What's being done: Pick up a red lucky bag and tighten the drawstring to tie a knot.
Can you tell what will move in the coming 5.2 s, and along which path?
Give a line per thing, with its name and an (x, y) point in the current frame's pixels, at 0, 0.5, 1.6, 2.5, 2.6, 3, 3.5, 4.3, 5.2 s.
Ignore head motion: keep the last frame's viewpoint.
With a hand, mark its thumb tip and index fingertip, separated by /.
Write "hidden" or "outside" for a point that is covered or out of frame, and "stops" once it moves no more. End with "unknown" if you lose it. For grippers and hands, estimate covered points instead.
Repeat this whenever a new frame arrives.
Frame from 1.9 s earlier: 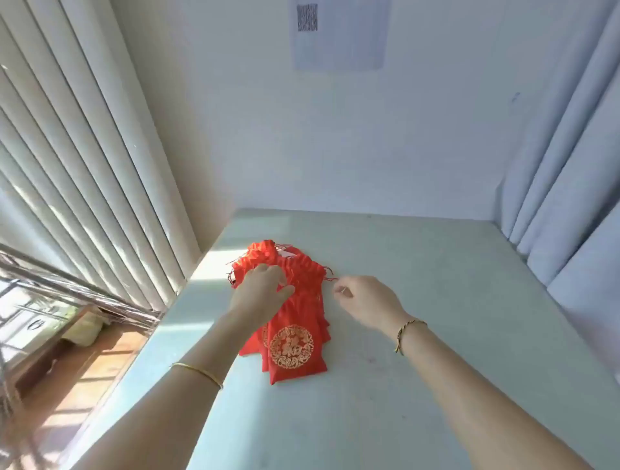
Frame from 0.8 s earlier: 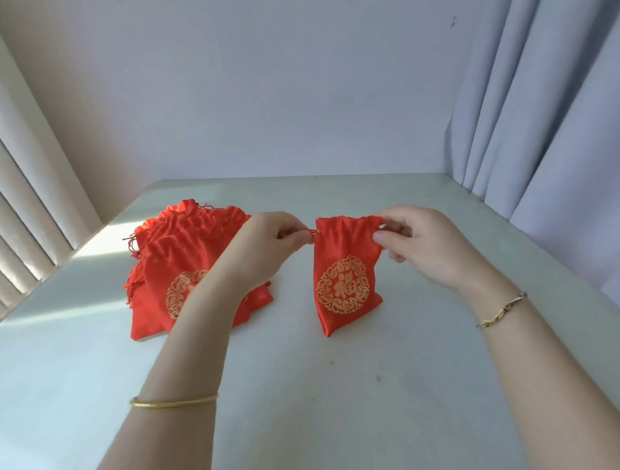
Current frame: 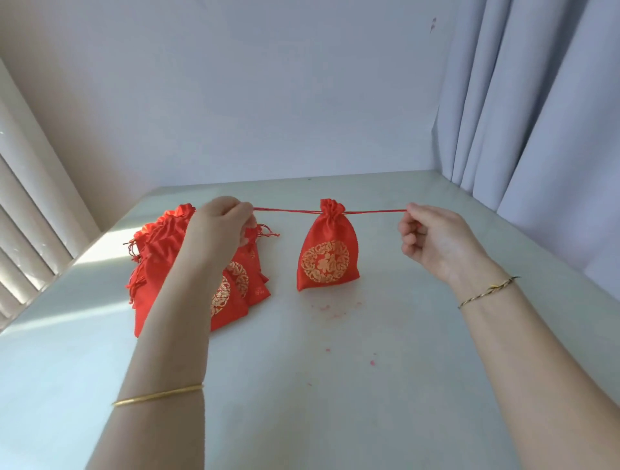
red drawstring lucky bag with gold emblem: (327, 252) (328, 273) (330, 268) (345, 289) (343, 287) (341, 278) (332, 265) (333, 273) (327, 270)
left hand: (244, 205)/(254, 221) (341, 211)/(350, 198) (328, 204)/(336, 194) (329, 199)/(350, 185) (333, 205)/(346, 195) (319, 201)/(328, 200) (279, 188)/(295, 197) (346, 214)/(348, 222) (311, 205)/(317, 210)
right hand: (404, 204)/(407, 215) (365, 160)/(362, 184) (353, 226)/(353, 232) (331, 202)/(329, 206) (341, 198)/(345, 210) (358, 176)/(364, 202) (369, 209)/(383, 227) (346, 166)/(343, 193) (320, 217)/(316, 212)

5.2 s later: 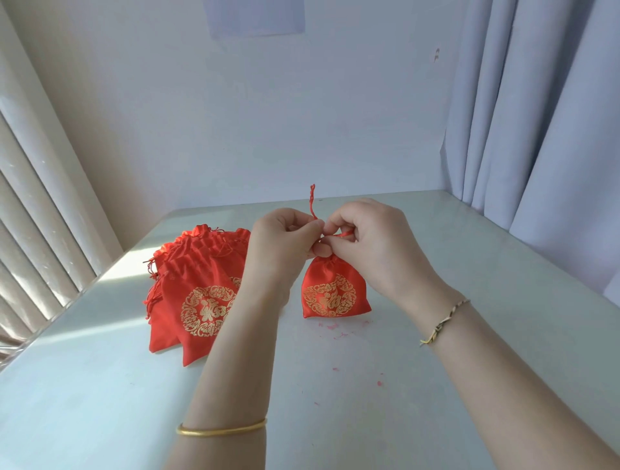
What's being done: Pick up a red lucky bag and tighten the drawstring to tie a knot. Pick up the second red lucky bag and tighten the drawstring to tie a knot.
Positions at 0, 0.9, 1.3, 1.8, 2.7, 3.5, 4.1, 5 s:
red drawstring lucky bag with gold emblem: (333, 288) (368, 288) (366, 297) (346, 271) (345, 295) (409, 223) (387, 233) (380, 243)
red drawstring lucky bag with gold emblem: (201, 300) (201, 300) (201, 300) (201, 300) (201, 300) (201, 300) (217, 290) (260, 279)
left hand: (318, 225)/(324, 230) (321, 224)/(319, 189) (321, 229)/(306, 199) (337, 226)/(359, 219) (323, 236)/(326, 242) (340, 229)/(344, 227) (218, 239)/(217, 227) (241, 238)/(242, 233)
right hand: (327, 237)/(323, 232) (337, 223)/(331, 229) (340, 222)/(335, 228) (352, 221)/(351, 227) (368, 238)/(368, 222) (416, 219)/(415, 223) (396, 216)/(398, 211) (277, 227)/(278, 215)

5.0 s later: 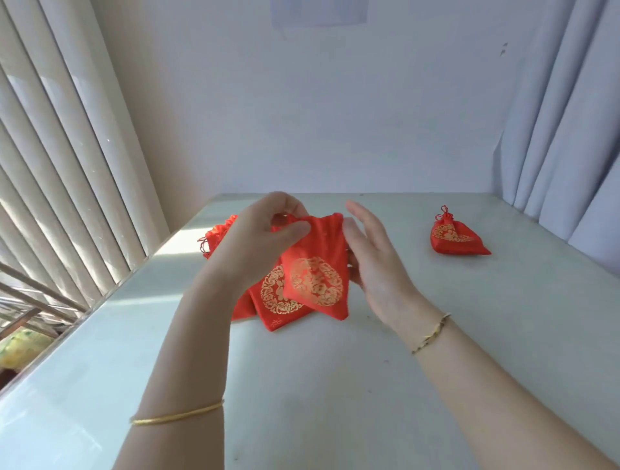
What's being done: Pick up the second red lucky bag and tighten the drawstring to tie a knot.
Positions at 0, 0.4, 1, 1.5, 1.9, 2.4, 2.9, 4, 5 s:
red drawstring lucky bag with gold emblem: (317, 266) (380, 280) (380, 279) (382, 279) (377, 250) (403, 304) (370, 314) (381, 303) (378, 291)
left hand: (306, 225)/(309, 220) (342, 263)/(350, 257) (308, 235)/(316, 239) (295, 217)/(301, 252) (278, 186)/(290, 209) (407, 231)/(411, 226) (386, 209)/(386, 225) (377, 232)/(406, 214) (356, 235)/(365, 238)
right hand: (340, 218)/(337, 206) (393, 222)/(384, 223) (421, 235)/(420, 245) (441, 230)/(440, 247) (469, 199)/(471, 212) (406, 172)/(403, 197) (397, 210)/(378, 207) (388, 223)/(375, 233) (412, 205)/(421, 231)

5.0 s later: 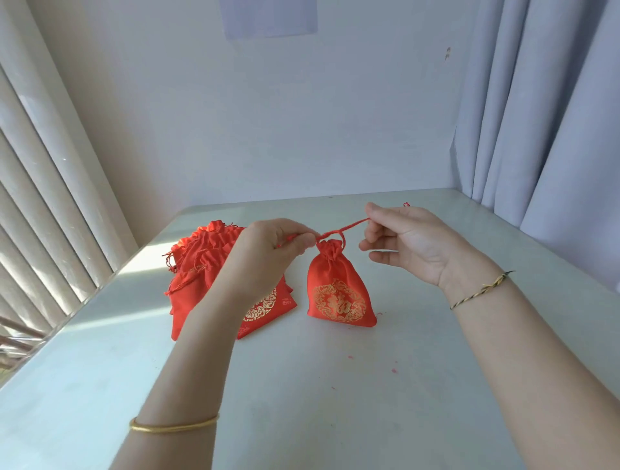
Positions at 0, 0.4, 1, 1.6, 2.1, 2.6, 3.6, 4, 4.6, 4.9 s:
red drawstring lucky bag with gold emblem: (337, 289) (324, 274) (317, 309) (298, 310) (290, 305) (293, 293) (306, 292) (308, 291) (387, 292) (430, 232)
left hand: (311, 236)/(321, 238) (279, 208)/(288, 235) (335, 233)/(334, 241) (307, 220)/(310, 229) (301, 218)/(307, 224) (308, 232)/(298, 182) (320, 225)/(314, 230) (301, 232)/(302, 241) (343, 235)/(349, 241) (339, 235)/(344, 237)
right hand: (363, 204)/(371, 227) (362, 232)/(371, 247) (333, 190)/(331, 215) (304, 244)/(313, 238) (304, 235)/(302, 232) (318, 234)/(316, 240) (318, 230)/(331, 236) (343, 233)/(341, 219) (373, 291)/(380, 298) (430, 233)/(436, 245)

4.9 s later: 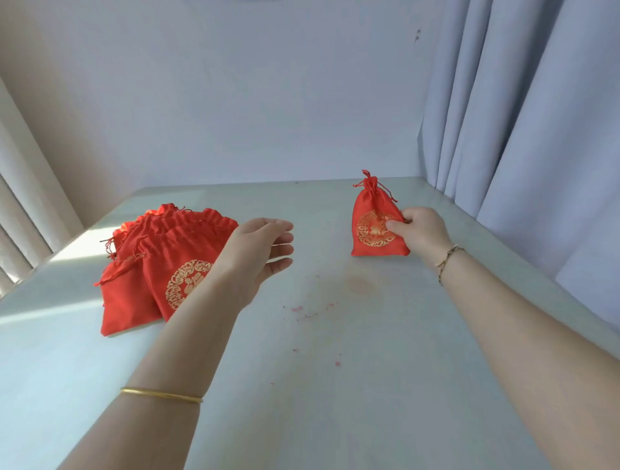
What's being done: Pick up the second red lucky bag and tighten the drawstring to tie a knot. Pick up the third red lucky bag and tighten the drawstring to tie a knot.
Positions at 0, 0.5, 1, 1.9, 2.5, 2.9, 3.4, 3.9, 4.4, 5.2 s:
red drawstring lucky bag with gold emblem: (376, 223) (368, 222) (322, 237) stops
red drawstring lucky bag with gold emblem: (186, 271) (186, 271) (174, 285) (237, 291) (204, 297) (214, 294) (220, 272) (147, 308) (179, 306) (200, 314)
left hand: (288, 224)/(294, 225) (230, 230)/(234, 226) (156, 262)/(135, 244) (216, 242)/(222, 229) (178, 235)/(180, 240) (169, 229)/(172, 253) (128, 212)/(136, 233) (256, 220)/(264, 206) (236, 198)/(251, 203) (235, 217)/(260, 187)
right hand: (388, 223)/(392, 235) (386, 209)/(400, 207) (215, 280)/(222, 280) (281, 229)/(296, 242) (298, 235)/(295, 250) (315, 215)/(315, 238) (348, 211)/(342, 223) (254, 166)/(241, 196) (243, 206)/(230, 208) (249, 219)/(228, 226)

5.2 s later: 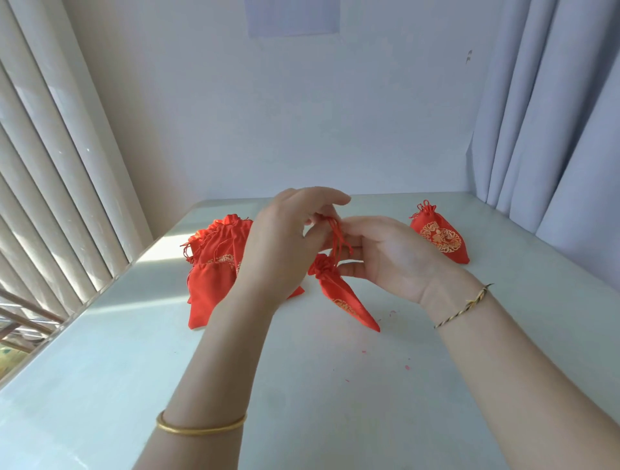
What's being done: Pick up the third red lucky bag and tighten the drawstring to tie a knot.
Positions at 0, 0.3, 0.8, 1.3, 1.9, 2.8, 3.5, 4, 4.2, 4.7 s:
red drawstring lucky bag with gold emblem: (342, 295) (334, 306) (319, 252) (355, 293) (339, 278) (329, 294) (353, 291) (359, 262) (406, 258) (442, 246)
left hand: (322, 224)/(347, 197) (316, 215)/(330, 206) (289, 193)/(299, 216) (339, 235)/(339, 239) (315, 221)/(322, 229) (335, 221)/(341, 217) (315, 232)/(315, 240) (359, 221)/(363, 231) (398, 211)/(404, 219) (426, 263)/(433, 250)
right hand: (331, 226)/(311, 232) (342, 213)/(343, 229) (375, 229)/(373, 247) (346, 187)/(334, 211) (319, 241)/(324, 233) (331, 228)/(340, 235) (361, 224)/(362, 227) (377, 277)/(383, 269) (409, 257)/(424, 234) (461, 238)/(464, 250)

